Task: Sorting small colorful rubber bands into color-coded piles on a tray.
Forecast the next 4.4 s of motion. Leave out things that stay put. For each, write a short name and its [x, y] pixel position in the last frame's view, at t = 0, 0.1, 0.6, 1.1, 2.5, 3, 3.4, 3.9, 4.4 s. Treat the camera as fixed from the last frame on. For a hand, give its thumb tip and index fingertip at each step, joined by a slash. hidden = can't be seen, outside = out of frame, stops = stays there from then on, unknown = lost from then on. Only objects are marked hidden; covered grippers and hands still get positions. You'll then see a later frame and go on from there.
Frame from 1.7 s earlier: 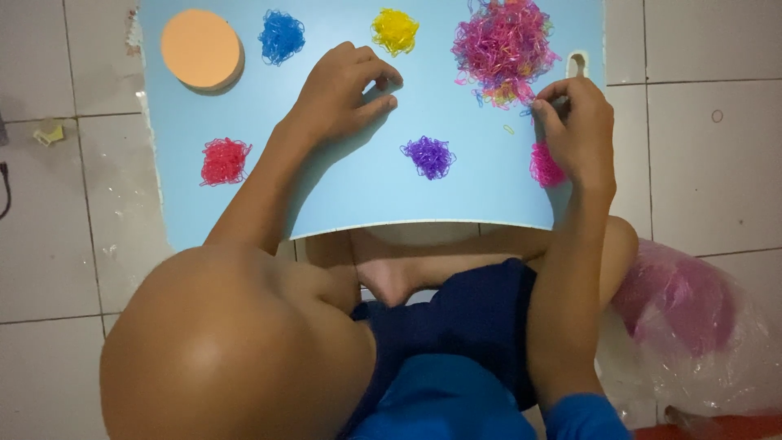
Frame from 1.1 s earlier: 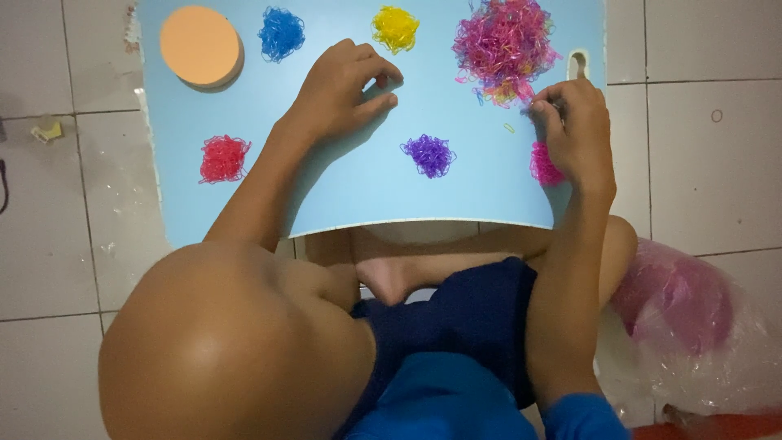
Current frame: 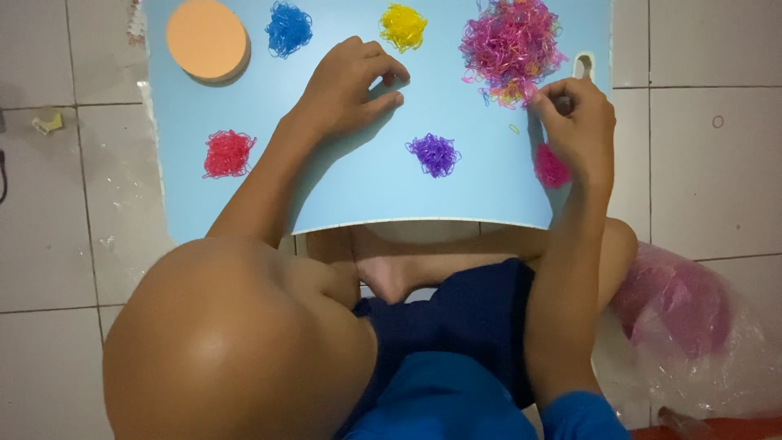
small red rubber band: [532, 103] [530, 103] [522, 114] [526, 101] [436, 118] [232, 76] [228, 130] hidden hidden
left hand: [396, 100]/[401, 82] [397, 99]/[401, 82] [397, 97]/[403, 80] [396, 97]/[401, 81] [427, 118]/[426, 115] [229, 82]/[217, 75] [224, 138]/[225, 128] [280, 148]/[265, 124] [421, 98]/[420, 95]
right hand: [536, 99]/[540, 101] [537, 102]/[537, 97] [523, 114]/[529, 111] [532, 103]/[531, 98] [444, 118]/[446, 116] [454, 119]/[455, 118] [450, 118]/[452, 116] [507, 107]/[498, 95] [510, 111]/[504, 96]

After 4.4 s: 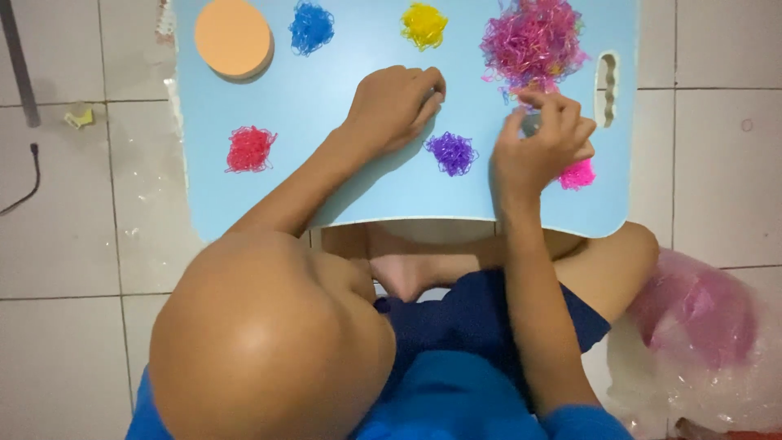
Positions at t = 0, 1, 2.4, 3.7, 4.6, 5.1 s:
small blue rubber band: [505, 94] [470, 104] outside hidden hidden hidden
left hand: [434, 96]/[433, 93] [446, 109]/[461, 79] outside [291, 5]/[299, 3] [288, 17]/[295, 14] [288, 23]/[292, 27]
right hand: [524, 110]/[518, 95] [473, 104]/[476, 102] stops

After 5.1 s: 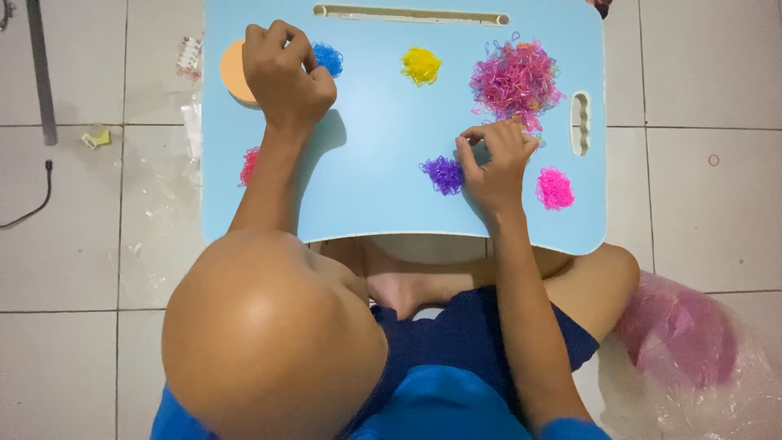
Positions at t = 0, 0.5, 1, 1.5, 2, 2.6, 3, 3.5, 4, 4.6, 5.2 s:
small pinkish-red rubber band: hidden hidden hidden hidden hidden hidden [486, 127] [486, 127] [486, 127] [462, 138] [453, 150]
left hand: [305, 72]/[309, 75] [309, 69]/[313, 73] [305, 67]/[315, 68] [306, 65]/[315, 63] [310, 72]/[314, 76] [307, 45]/[315, 45] [351, 71]/[347, 48] [396, 104]/[404, 89] [411, 123]/[414, 113] [438, 141]/[444, 122] [449, 150]/[445, 144]
right hand: [460, 141]/[463, 141] [458, 140]/[462, 141] [459, 141]/[462, 142] [459, 142]/[462, 142] [460, 142]/[463, 142] [459, 144]/[462, 144] [520, 131]/[521, 122] [505, 142]/[504, 124] [490, 143]/[491, 130] [464, 144]/[464, 139] [452, 144]/[456, 148]

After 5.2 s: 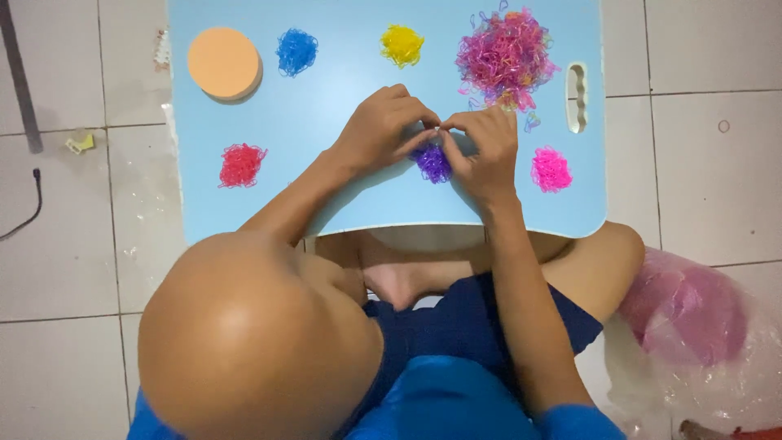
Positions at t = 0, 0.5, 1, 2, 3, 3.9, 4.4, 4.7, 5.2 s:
small pinkish-red rubber band: [437, 130] [425, 111] [380, 30] [291, 170] stops
left hand: [436, 130]/[431, 124] [415, 116]/[420, 107] [370, 37]/[370, 31] [458, 131]/[465, 100] [418, 85]/[417, 74] [425, 98]/[425, 90] stops
right hand: [438, 123]/[441, 127] [447, 129]/[447, 119] [448, 126]/[448, 121] [514, 117]/[507, 99] [477, 104]/[479, 102] [568, 154]/[565, 150] [512, 150]/[529, 130] [508, 126]/[510, 121] [513, 125]/[518, 125]

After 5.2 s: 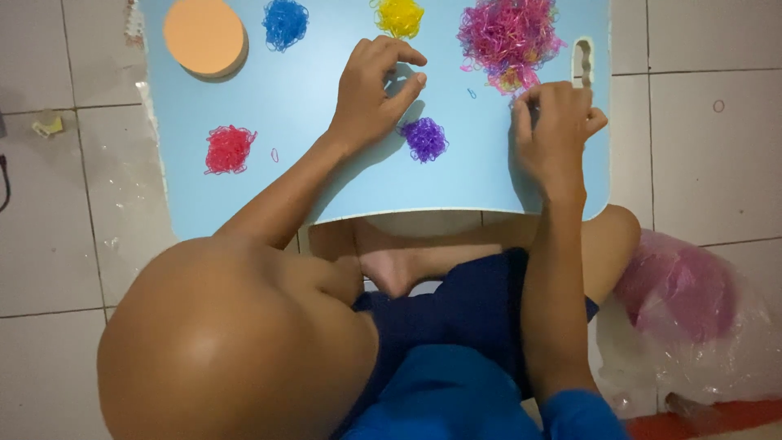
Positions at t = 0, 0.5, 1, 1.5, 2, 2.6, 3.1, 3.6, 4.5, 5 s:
small purple rubber band: hidden [499, 103] [448, 122] hidden hidden hidden hidden hidden hidden hidden
left hand: [423, 76]/[422, 67] [421, 81]/[421, 72] [421, 76]/[422, 67] [415, 72]/[420, 68] [331, 116]/[315, 58] [267, 140]/[253, 124] [363, 128]/[362, 105] [405, 96]/[410, 74] [406, 101]/[411, 84] [408, 104]/[412, 86]
right hand: [518, 102]/[524, 102] [508, 107]/[509, 102] [452, 131]/[455, 115] [400, 143]/[414, 104] [405, 140]/[406, 117] [403, 134]/[409, 123] [394, 146]/[399, 135] [410, 144]/[410, 140] [548, 92]/[551, 90] [547, 92]/[554, 92]

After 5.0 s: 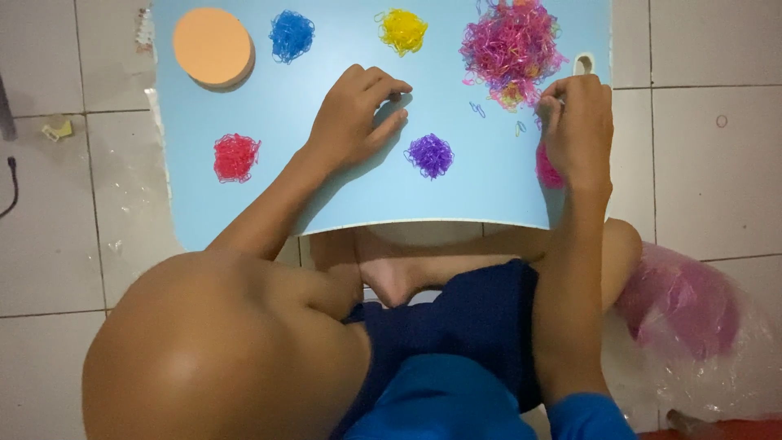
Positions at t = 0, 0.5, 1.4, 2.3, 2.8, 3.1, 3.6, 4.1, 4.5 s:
small red rubber band: [541, 98] [530, 93] [417, 122] [219, 98] [224, 127] hidden hidden hidden hidden
small blue rubber band: [475, 109] [475, 109] [475, 109] [475, 109] [475, 109] [475, 109] [475, 109] [449, 99] [432, 94]
left hand: [403, 110]/[407, 93] [403, 110]/[407, 92] [410, 118]/[405, 119] [216, 105]/[209, 98] [220, 139]/[218, 118] [258, 138]/[247, 133] [385, 119]/[391, 100] [428, 106]/[431, 88] [423, 94]/[422, 91]
right hand: [544, 100]/[551, 100] [528, 99]/[536, 94] [419, 119]/[425, 121] [441, 108]/[445, 104] [443, 107]/[447, 106] [447, 101]/[446, 107] [491, 110]/[490, 96] [453, 101]/[451, 94] [444, 101]/[449, 87]

